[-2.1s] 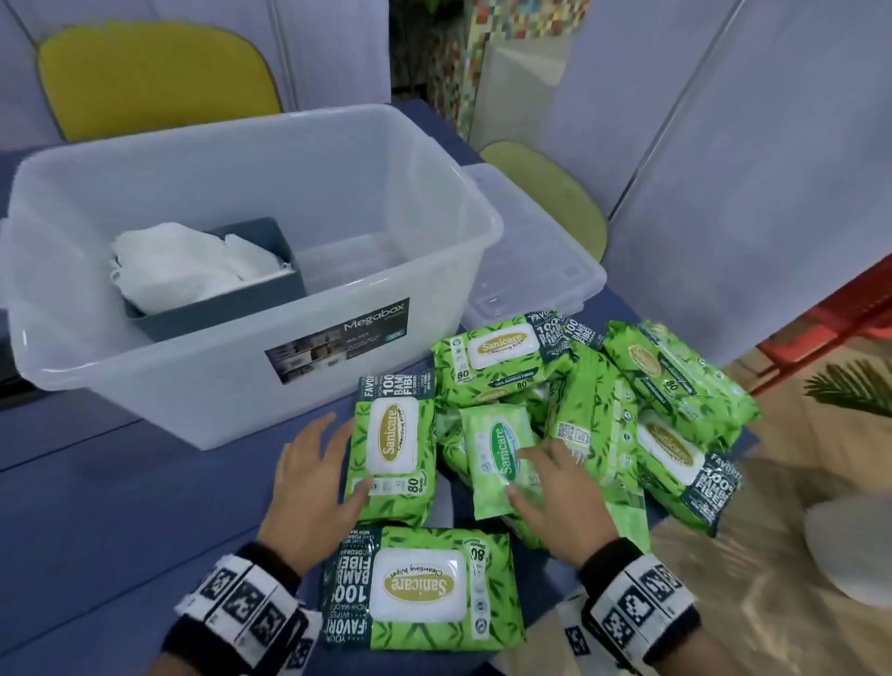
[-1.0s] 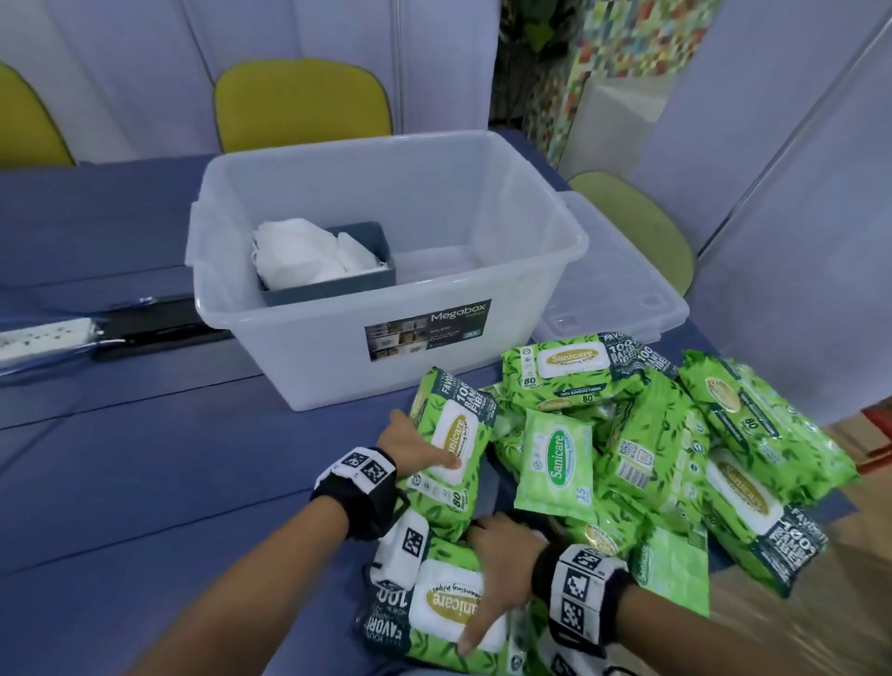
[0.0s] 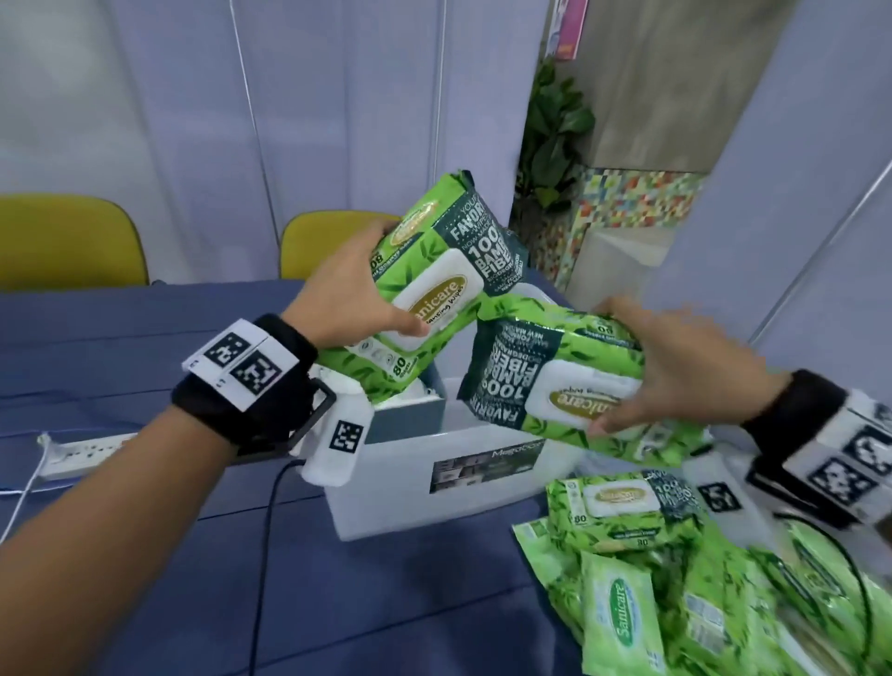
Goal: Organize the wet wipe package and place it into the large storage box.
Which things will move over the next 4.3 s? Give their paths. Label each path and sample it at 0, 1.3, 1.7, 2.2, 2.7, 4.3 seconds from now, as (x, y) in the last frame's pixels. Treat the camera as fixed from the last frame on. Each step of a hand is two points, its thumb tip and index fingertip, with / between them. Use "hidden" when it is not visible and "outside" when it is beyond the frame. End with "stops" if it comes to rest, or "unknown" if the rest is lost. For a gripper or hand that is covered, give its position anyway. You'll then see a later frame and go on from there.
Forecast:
large green wet wipe pack: (422, 289) (394, 346) (399, 351) (398, 355) (400, 356) (475, 340)
large green wet wipe pack: (578, 383) (492, 391) (480, 398) (477, 404) (480, 388) (482, 435)
left hand: (431, 333)/(409, 234) (404, 333)/(402, 340) (409, 338)/(407, 343) (410, 342)/(406, 348) (412, 343)/(408, 348) (422, 344)/(425, 351)
right hand: (587, 454)/(583, 331) (487, 371)/(503, 392) (483, 389)/(487, 414) (489, 418)/(454, 392) (479, 407)/(471, 375) (490, 326)/(488, 340)

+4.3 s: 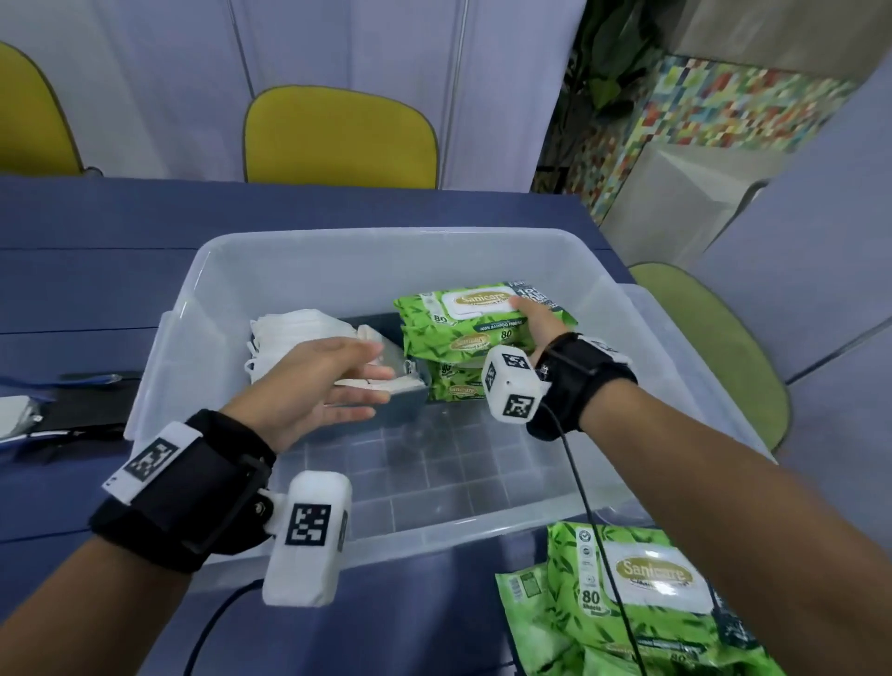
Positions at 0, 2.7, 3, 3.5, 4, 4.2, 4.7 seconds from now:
large green wet wipe pack: (477, 321) (479, 383) (482, 385) (482, 389) (501, 395) stops
left hand: (382, 341)/(388, 349) (398, 672)/outside outside outside/(419, 669) outside outside outside
right hand: (503, 300)/(497, 322) (501, 418)/(457, 357) (471, 409)/(419, 385) (456, 425)/(441, 407) outside outside outside

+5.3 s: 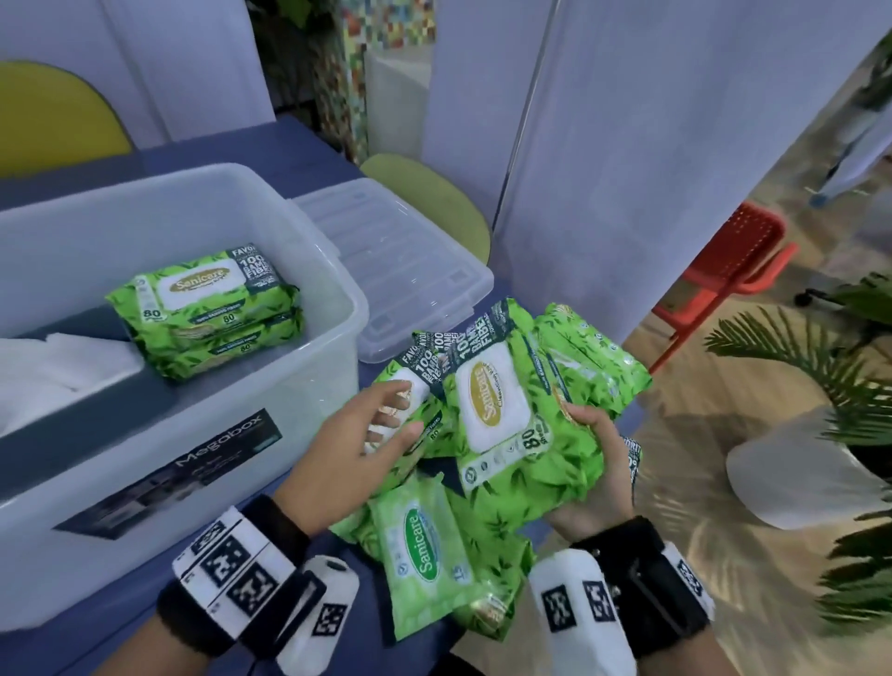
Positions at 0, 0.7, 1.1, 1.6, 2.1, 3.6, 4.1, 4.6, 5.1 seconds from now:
large green wet wipe pack: (513, 415) (24, 298) (39, 239) (191, 333) (245, 363) (231, 334) stops
large green wet wipe pack: (404, 411) (404, 411) (404, 411) (404, 411) (391, 413) hidden (135, 253) (211, 341) (260, 379)
left hand: (423, 431)/(420, 389) (77, 346)/(30, 207) outside (153, 324)/(161, 342) (217, 340)/(207, 356) (149, 158)/(197, 190) (98, 242)/(83, 212) (179, 360)/(148, 310) (228, 413)/(230, 360)
right hand: (569, 409)/(535, 406) (199, 173)/(214, 116) (108, 187)/(142, 214) (247, 221)/(247, 214) (396, 391)/(372, 345) unknown

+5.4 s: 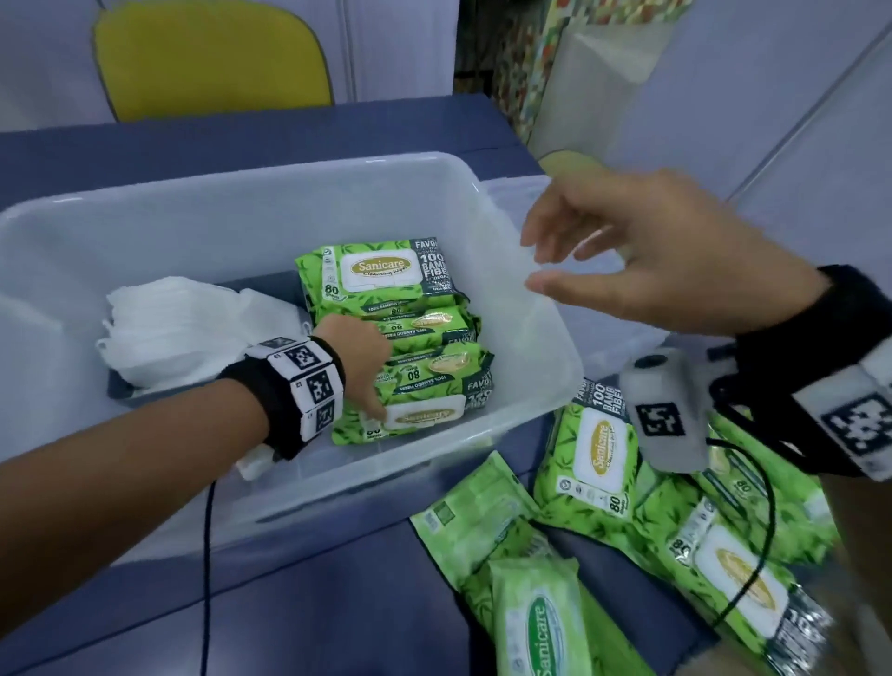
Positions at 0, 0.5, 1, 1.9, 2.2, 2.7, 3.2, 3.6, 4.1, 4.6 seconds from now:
large green wet wipe pack: (592, 627) (592, 627) outside (643, 567) (690, 531) (544, 316) (380, 214) (379, 355) (417, 404) (427, 427)
small light green wipe pack: (539, 623) (539, 623) (537, 637) (449, 587) (450, 595) stops
left hand: (392, 420)/(356, 369) (605, 433)/(548, 401) (556, 650)/(499, 565) (449, 578)/(433, 506) outside/(606, 586) (543, 437)/(558, 365) (360, 314)/(323, 170) (345, 363)/(350, 296) (373, 420)/(385, 365) (381, 470)/(408, 403)
right hand: (515, 282)/(521, 249) outside/(594, 582) outside/(572, 583) outside/(718, 594) (847, 662)/(870, 586) (694, 458)/(695, 406) (411, 297)/(384, 171) (397, 393)/(366, 307) (407, 384)/(388, 335) (556, 462)/(513, 447)

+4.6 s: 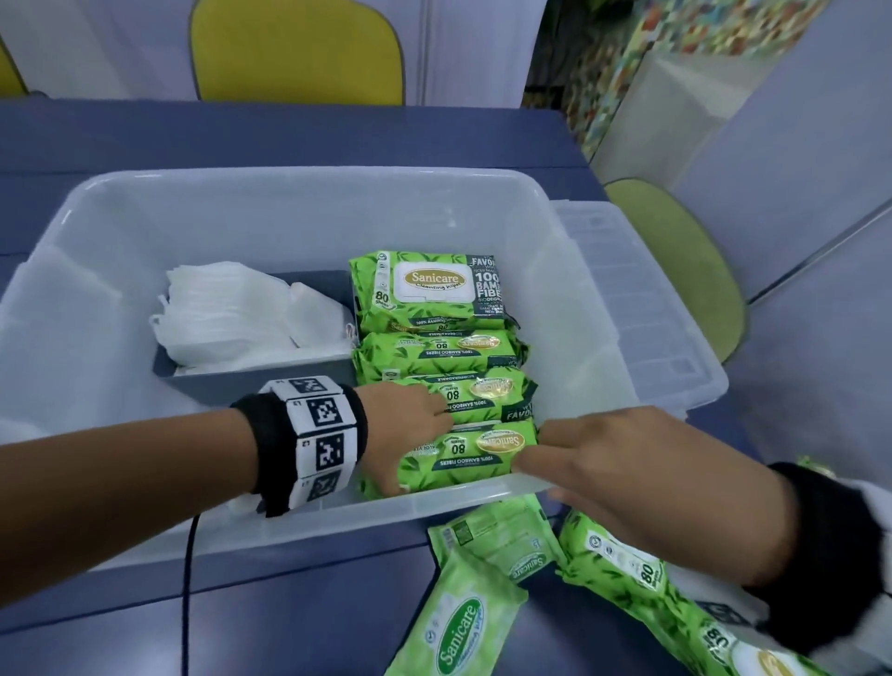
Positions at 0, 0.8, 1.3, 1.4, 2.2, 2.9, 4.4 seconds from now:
large green wet wipe pack: (457, 454) (461, 449) hidden hidden hidden hidden (438, 452)
large green wet wipe pack: (613, 551) (613, 551) (613, 551) (613, 551) (639, 518) (635, 540) (217, 353)
large green wet wipe pack: (776, 556) (776, 556) (776, 556) (776, 556) (758, 542) (851, 544) (433, 337)
left hand: (407, 496)/(442, 427) (475, 456)/(518, 418) (875, 538)/(885, 476) outside (663, 548)/(579, 463) (656, 575)/(592, 478) (184, 379)/(231, 278)
right hand: (602, 531)/(558, 508) (549, 512)/(524, 487) (825, 601)/(849, 561) (814, 668)/(856, 619) (779, 617)/(822, 569) outside (484, 359)/(458, 289)

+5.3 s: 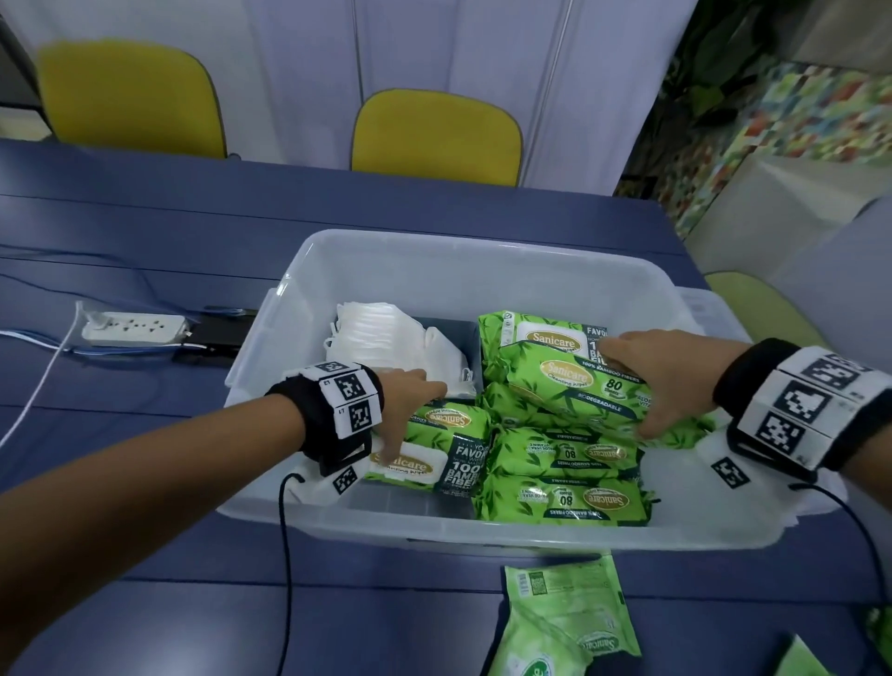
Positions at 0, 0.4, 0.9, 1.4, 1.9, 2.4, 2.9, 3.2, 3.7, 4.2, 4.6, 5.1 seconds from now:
large green wet wipe pack: (425, 446) (424, 424) (385, 402) stops
large green wet wipe pack: (585, 387) (584, 390) (559, 385) (540, 361) (540, 312) (442, 356) (411, 467) (376, 468) (384, 468) (413, 453) stops
left hand: (382, 462)/(427, 401) (401, 422)/(426, 378) (491, 310)/(471, 314) (544, 370)/(540, 353) (534, 342)/(512, 280) (398, 222)/(373, 171) (364, 514)/(370, 469) (279, 587)/(333, 535) (266, 543)/(336, 521) (388, 569)/(413, 504) outside outside
right hand: (625, 437)/(602, 369) (623, 443)/(600, 375) (610, 402)/(566, 333) (628, 355)/(592, 353) (591, 333)/(650, 204) (446, 402)/(456, 304) (392, 483)/(370, 424) (390, 503)/(355, 433) (391, 490)/(382, 411) (775, 437)/(786, 418) outside outside

